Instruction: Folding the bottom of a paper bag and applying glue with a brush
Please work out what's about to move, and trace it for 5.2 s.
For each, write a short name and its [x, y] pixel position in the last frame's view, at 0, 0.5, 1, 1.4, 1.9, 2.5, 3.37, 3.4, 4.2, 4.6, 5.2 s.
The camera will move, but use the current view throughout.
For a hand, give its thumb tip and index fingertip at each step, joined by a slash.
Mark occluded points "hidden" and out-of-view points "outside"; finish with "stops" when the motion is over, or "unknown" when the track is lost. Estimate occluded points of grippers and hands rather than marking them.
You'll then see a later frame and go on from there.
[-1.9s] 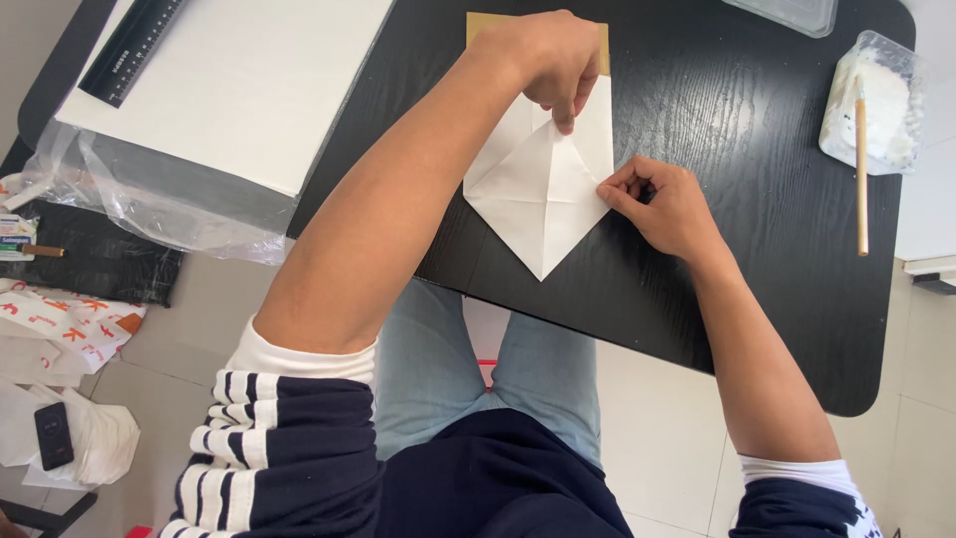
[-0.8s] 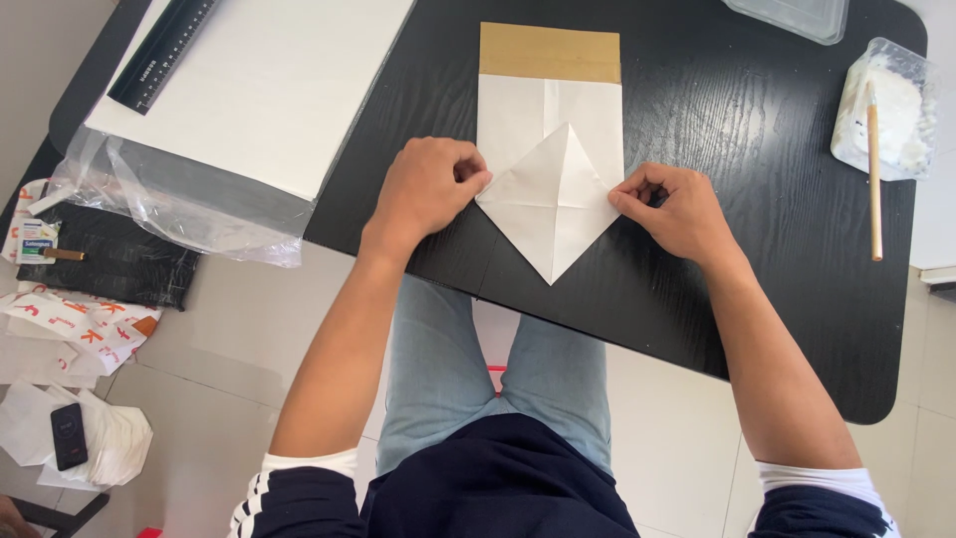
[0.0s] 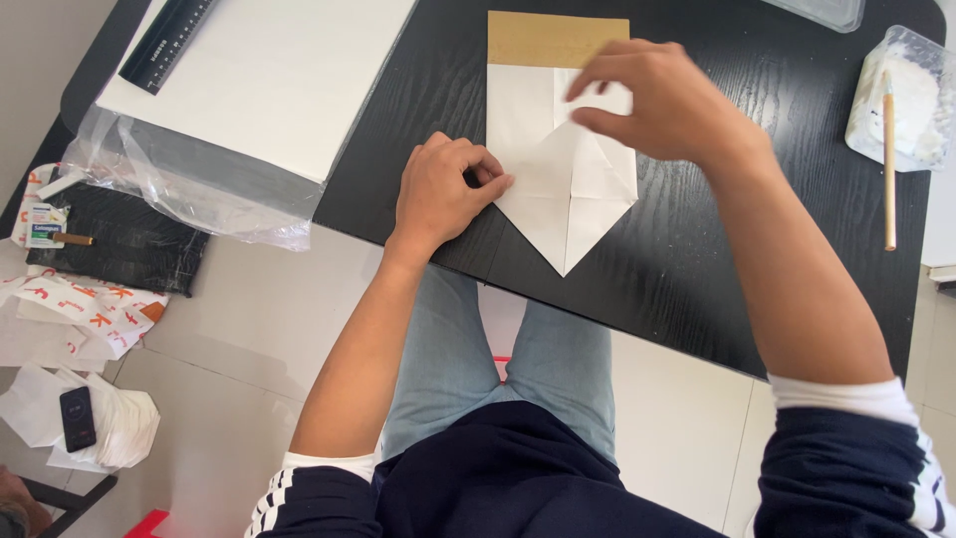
right hand: [574, 117]/[570, 105] [522, 161]/[532, 160] [548, 142]/[557, 142] [554, 113]/[569, 119] [572, 125]/[563, 129] [572, 123]/[565, 134] [583, 117]/[569, 124] [583, 117]/[569, 124] [545, 122]/[567, 123] [560, 121]/[576, 130] [561, 120]/[570, 128]

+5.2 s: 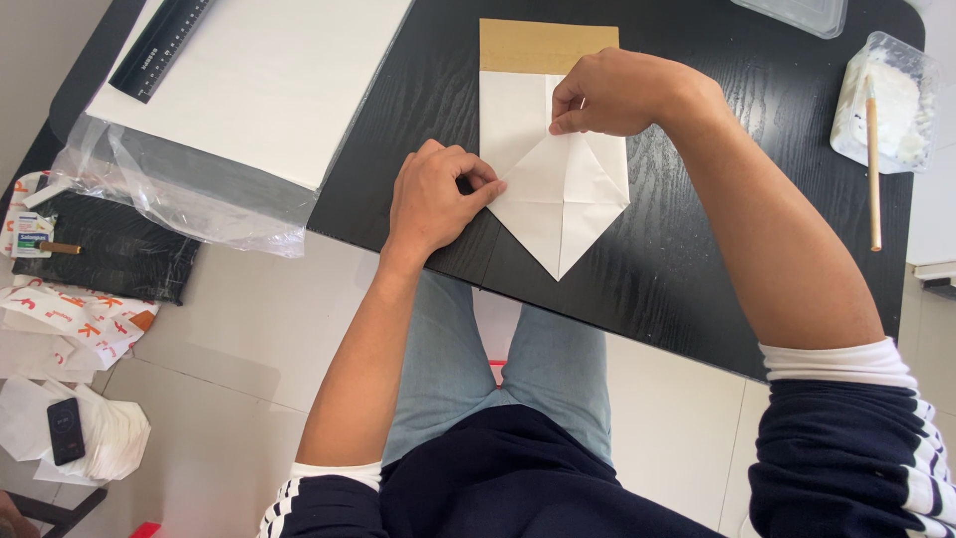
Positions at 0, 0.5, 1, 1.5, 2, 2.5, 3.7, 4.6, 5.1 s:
left hand: [503, 184]/[493, 189] [523, 158]/[516, 147] [574, 132]/[577, 124] [572, 124]/[576, 132] [571, 114]/[571, 133] [571, 117]/[569, 133] [575, 122]/[569, 140] [571, 120]/[568, 135] [504, 178]/[507, 173]
right hand: [555, 125]/[563, 134] [619, 182]/[609, 161] [619, 166]/[609, 157] [578, 173]/[575, 143] [559, 184]/[575, 134] [557, 187]/[575, 136] [567, 183]/[576, 132] [611, 164]/[618, 112] [637, 192]/[632, 184]

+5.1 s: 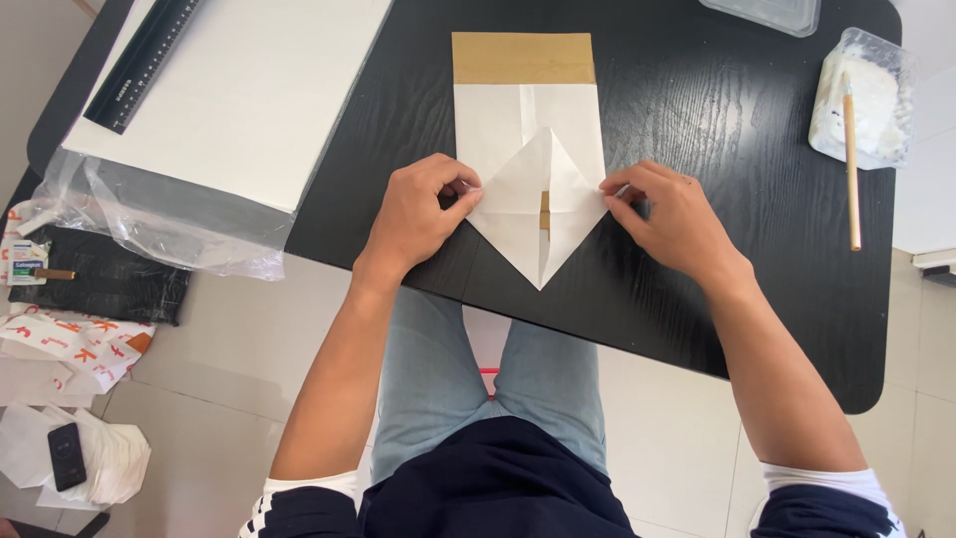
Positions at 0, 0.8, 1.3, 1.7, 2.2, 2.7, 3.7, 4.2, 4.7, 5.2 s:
right hand: [611, 200]/[605, 192] [502, 143]/[497, 143] [496, 176]/[510, 174] [519, 154]/[531, 153] [517, 120]/[531, 123] [498, 180]/[509, 176] [517, 136]/[533, 136] [587, 187]/[582, 167] [583, 205]/[579, 187] [578, 205]/[576, 171]

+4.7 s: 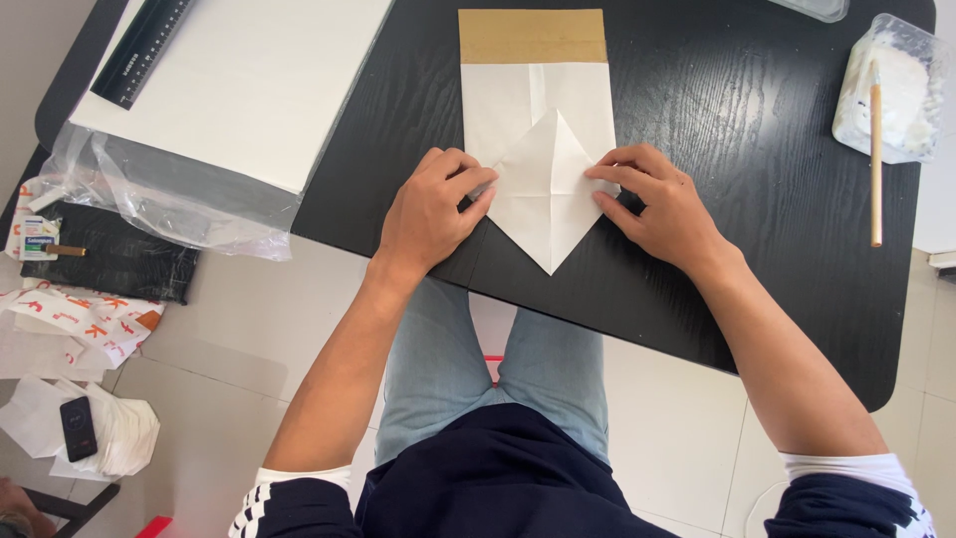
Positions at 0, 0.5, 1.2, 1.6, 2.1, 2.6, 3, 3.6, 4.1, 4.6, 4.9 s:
left hand: [490, 187]/[491, 180] [491, 182]/[496, 164] [488, 190]/[489, 190] [487, 205]/[490, 187] [535, 298]/[532, 228] [547, 298]/[538, 215] [557, 313]/[558, 241] [539, 341]/[545, 272] [540, 303]/[546, 269] [485, 216]/[492, 190] [484, 213]/[492, 191]
right hand: [597, 193]/[593, 175] [591, 193]/[591, 158] [604, 186]/[595, 175] [606, 187]/[596, 178] [609, 185]/[597, 178] [605, 188]/[595, 177] [604, 188]/[595, 177] [604, 187]/[595, 179] [604, 191]/[595, 179] [614, 215]/[607, 189] [600, 265]/[578, 245]

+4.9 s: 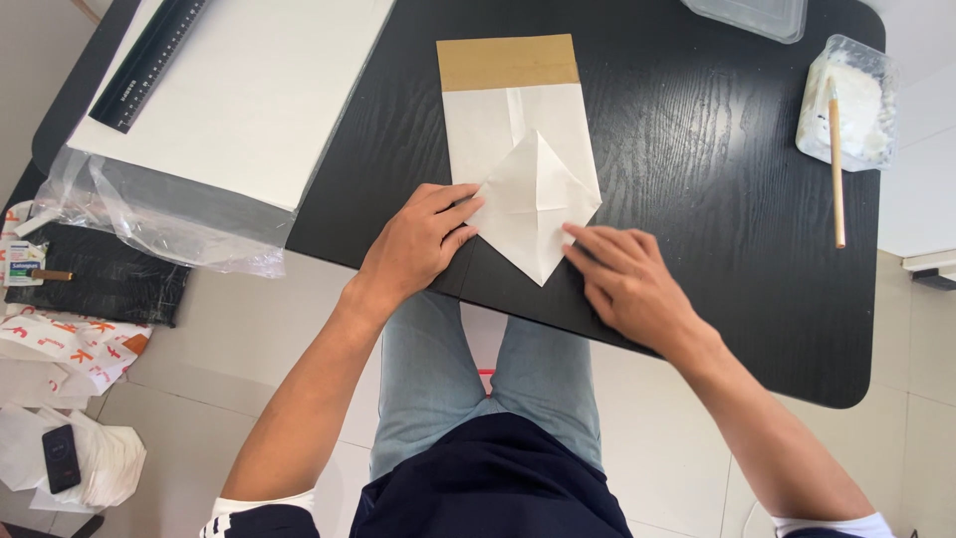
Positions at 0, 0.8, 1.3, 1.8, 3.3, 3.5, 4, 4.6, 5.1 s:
left hand: [475, 226]/[481, 205] [476, 229]/[481, 207] [476, 227]/[479, 207] [475, 220]/[479, 207] [551, 176]/[546, 147] [563, 175]/[566, 163] [555, 167]/[563, 166] [541, 151]/[543, 166] [497, 182]/[503, 164]
right hand: [586, 273]/[565, 254] [561, 301]/[541, 291] [556, 303]/[544, 294] [587, 221]/[579, 193] [562, 175]/[565, 167] stops

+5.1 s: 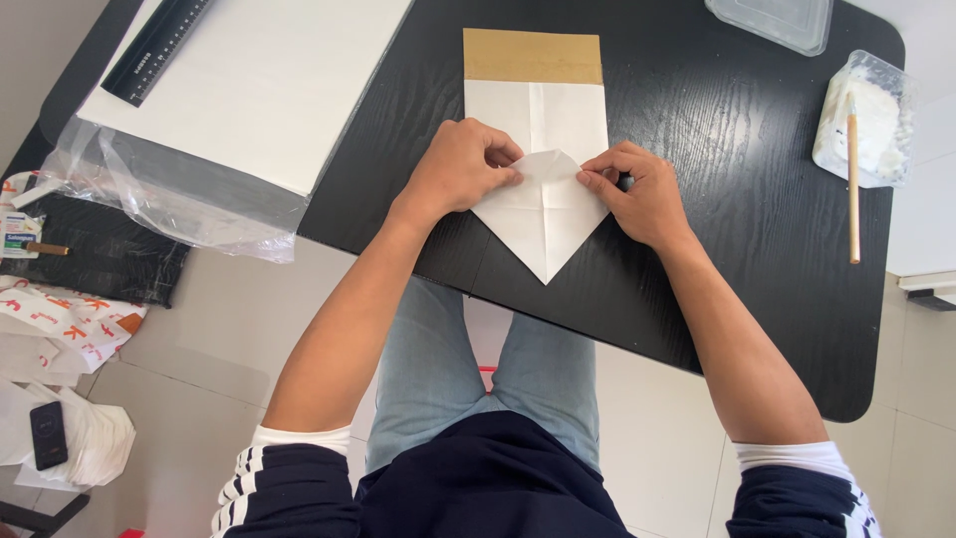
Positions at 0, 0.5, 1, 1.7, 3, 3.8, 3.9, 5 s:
left hand: [514, 178]/[521, 160] [513, 178]/[511, 165] [516, 177]/[510, 172] [517, 178]/[506, 175] [571, 171]/[575, 167] [561, 169]/[566, 170] [553, 167]/[559, 171] [510, 180]/[521, 170]
right hand: [579, 175]/[582, 168] [562, 191]/[567, 150] [545, 164]/[541, 177] [560, 134]/[550, 128] [577, 180]/[581, 136] [580, 178]/[578, 147] [581, 178]/[578, 147] [586, 179]/[575, 172]

